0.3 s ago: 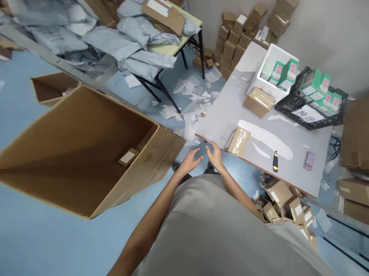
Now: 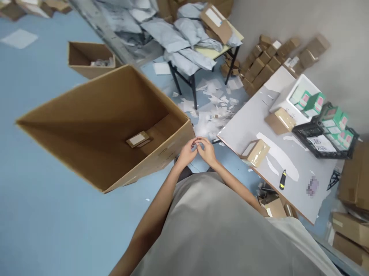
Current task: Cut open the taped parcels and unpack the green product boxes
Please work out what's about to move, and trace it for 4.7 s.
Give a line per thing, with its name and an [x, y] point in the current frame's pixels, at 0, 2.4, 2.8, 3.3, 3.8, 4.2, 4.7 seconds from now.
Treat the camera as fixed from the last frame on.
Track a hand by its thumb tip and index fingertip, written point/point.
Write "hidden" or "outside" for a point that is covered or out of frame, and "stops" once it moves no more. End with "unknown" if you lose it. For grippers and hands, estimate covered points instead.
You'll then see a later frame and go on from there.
taped cardboard parcel with white label: [138, 140] [146, 145] [130, 135] [142, 116] [229, 145] [286, 161] [269, 164]
left hand: [198, 147]/[199, 138] [157, 156]/[149, 148] [142, 148]/[129, 136] [151, 131]/[126, 106] [221, 155]/[217, 125] [275, 163]/[266, 142] unknown
right hand: [197, 144]/[193, 144] [154, 139]/[149, 138] [159, 140]/[156, 141] [167, 144]/[164, 142] [218, 162]/[222, 161] [263, 167]/[279, 169] [267, 166]/[265, 167]

